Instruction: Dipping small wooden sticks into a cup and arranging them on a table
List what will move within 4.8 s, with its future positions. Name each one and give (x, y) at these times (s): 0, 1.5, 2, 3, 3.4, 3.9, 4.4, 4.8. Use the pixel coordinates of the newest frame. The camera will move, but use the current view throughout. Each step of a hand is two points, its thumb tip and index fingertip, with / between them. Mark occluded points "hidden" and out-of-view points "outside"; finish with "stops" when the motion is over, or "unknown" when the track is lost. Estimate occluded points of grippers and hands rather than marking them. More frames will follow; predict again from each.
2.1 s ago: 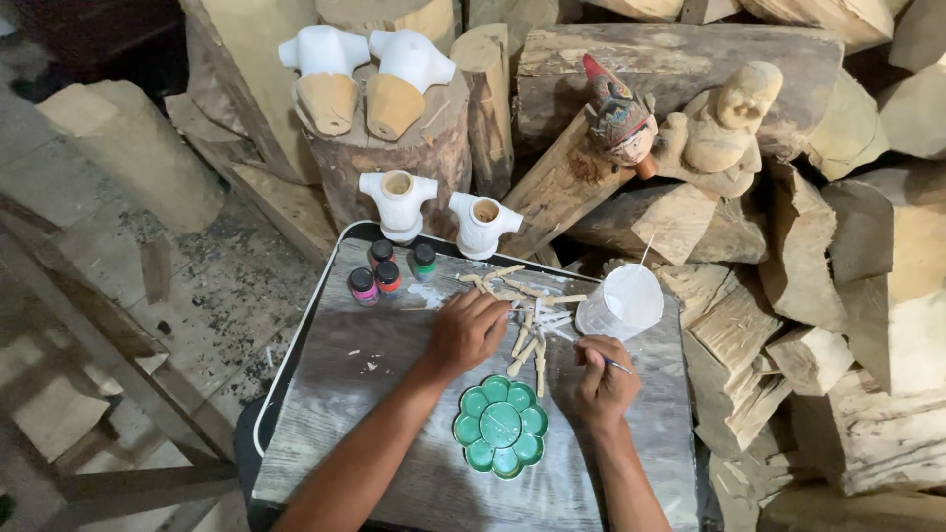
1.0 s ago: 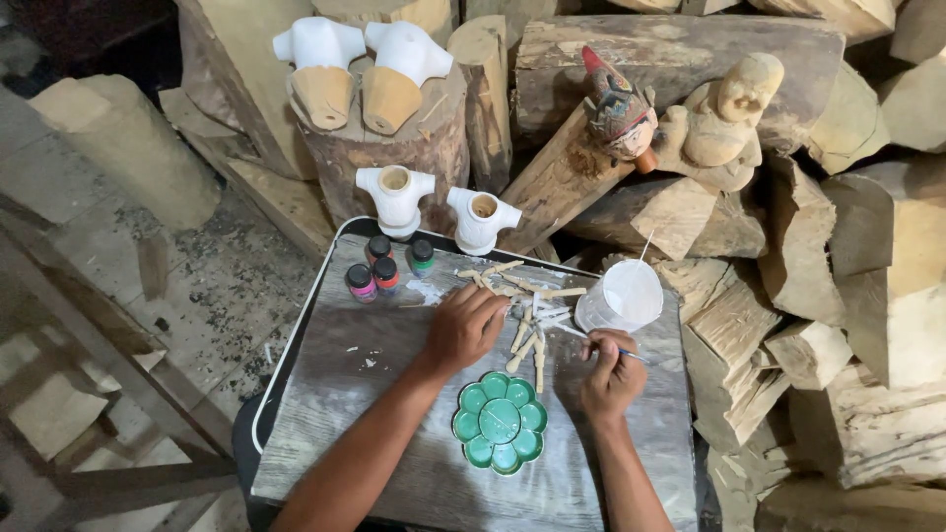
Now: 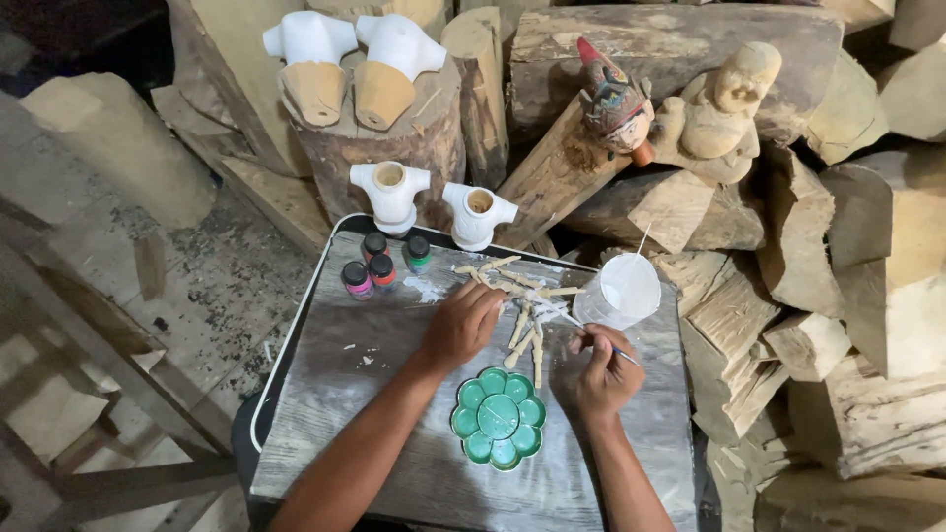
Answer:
thin paintbrush: (591, 332) (590, 337) (598, 338) (592, 339) (589, 337) (592, 330) (649, 308) (661, 302)
right hand: (604, 337)/(588, 329) (596, 337)/(580, 333) (606, 338)/(589, 335) (602, 341)/(585, 336) (597, 338)/(581, 335) (604, 332)/(587, 330) (650, 297)/(655, 308) (684, 298)/(668, 302)

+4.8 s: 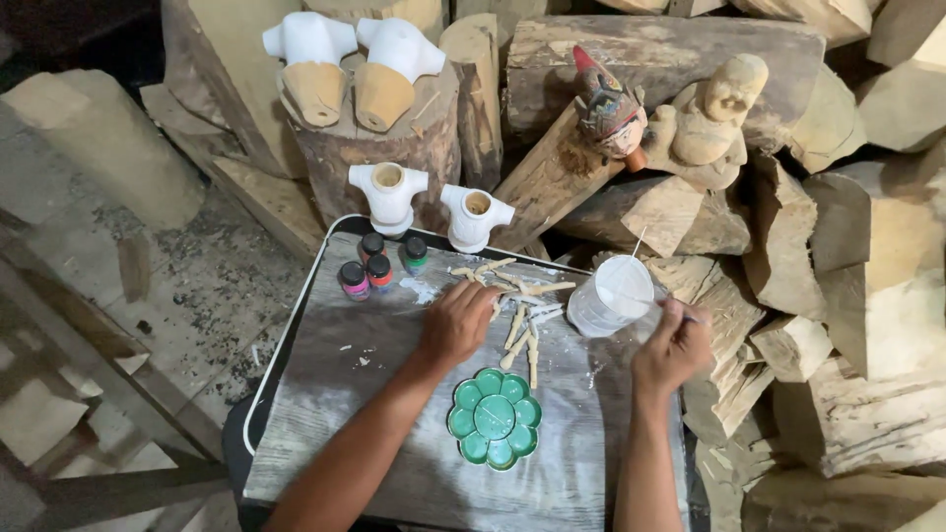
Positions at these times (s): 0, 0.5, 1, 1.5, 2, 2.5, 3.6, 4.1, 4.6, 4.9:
thin paintbrush: (655, 304) (627, 340) (575, 341) (657, 331) (639, 302) (658, 326) (606, 345) (582, 342) stops
wooden puppet arm on a thin rod: (532, 290) (530, 301) (530, 309) (531, 309) (531, 309) (533, 311) (536, 321) (533, 321) stops
left hand: (492, 297)/(499, 293) (493, 301)/(498, 300) (493, 303)/(496, 309) (492, 305)/(495, 308) (494, 305)/(499, 306) (494, 305)/(493, 311) (495, 310)/(497, 313) (491, 310)/(494, 316) stops
right hand: (677, 300)/(661, 304) (647, 353)/(631, 337) (578, 348)/(566, 337) (661, 344)/(650, 332) (641, 293)/(634, 307) (691, 340)/(667, 330) (622, 352)/(607, 342) (590, 343)/(572, 340) stops

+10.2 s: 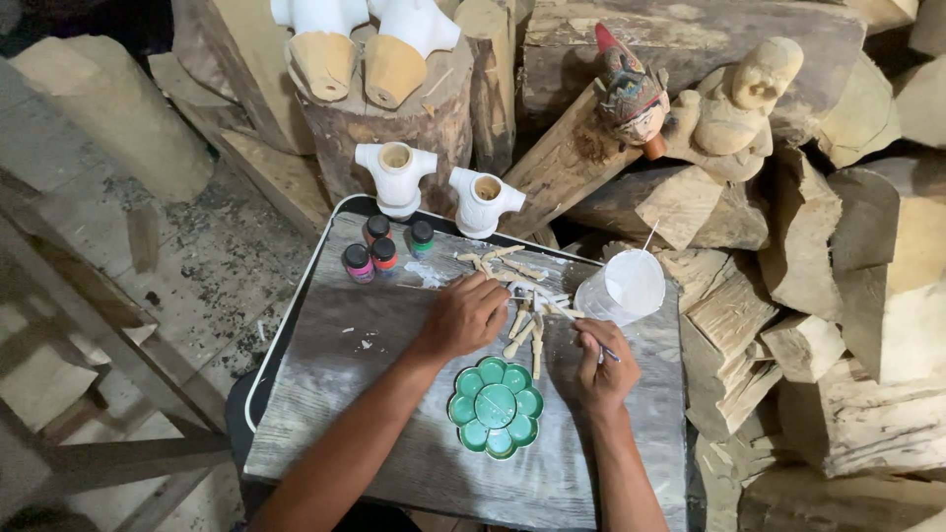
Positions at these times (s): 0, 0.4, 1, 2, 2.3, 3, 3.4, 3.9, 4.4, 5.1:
thin paintbrush: (582, 330) (595, 334) (597, 334) (594, 332) (596, 334) (595, 332) (594, 332) (574, 330) (569, 316) (558, 315)
wooden puppet arm on a thin rod: (544, 307) (546, 303) (549, 296) (550, 300) (550, 297) (550, 306) (550, 304) (539, 276) (534, 268) (530, 267)
left hand: (508, 297)/(503, 305) (506, 297)/(508, 297) (508, 298)/(514, 295) (507, 296)/(515, 293) (507, 295)/(514, 291) (509, 295)/(521, 290) (508, 294)/(519, 289) (500, 285)/(508, 280) stops
right hand: (585, 333)/(575, 326) (604, 339)/(586, 334) (604, 337)/(588, 333) (596, 337)/(583, 330) (599, 339)/(584, 332) (599, 338)/(586, 328) (598, 336)/(585, 329) (571, 334)/(563, 323) (561, 316)/(557, 303) (553, 315)/(543, 304)

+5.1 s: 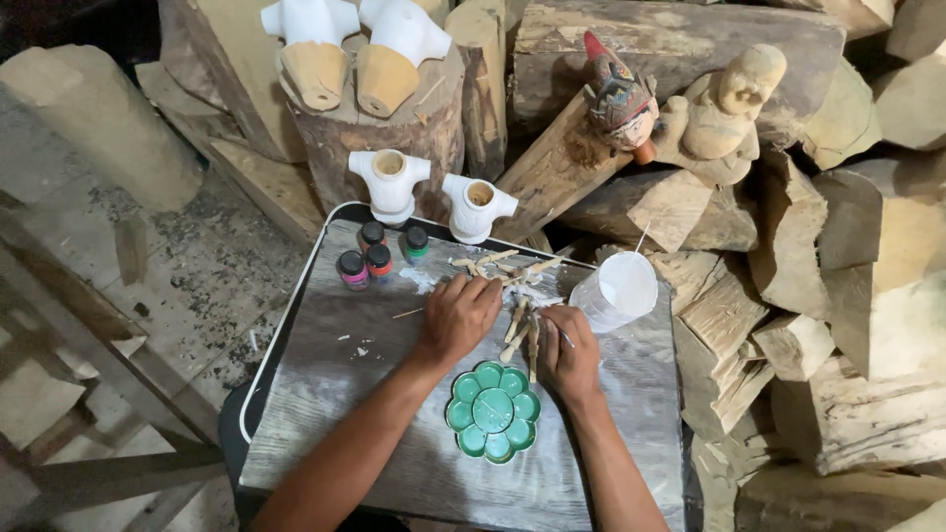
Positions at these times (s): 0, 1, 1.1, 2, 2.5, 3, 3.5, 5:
thin paintbrush: (553, 319) (644, 297) (650, 299) (646, 297) (687, 302) (579, 315) (557, 306) (560, 305)
right hand: (548, 319)/(538, 309) (641, 291)/(652, 310) (649, 294)/(652, 305) (631, 294)/(648, 304) (709, 303)/(696, 311) (588, 328)/(579, 314) (562, 318)/(553, 305) (560, 315)/(553, 306)

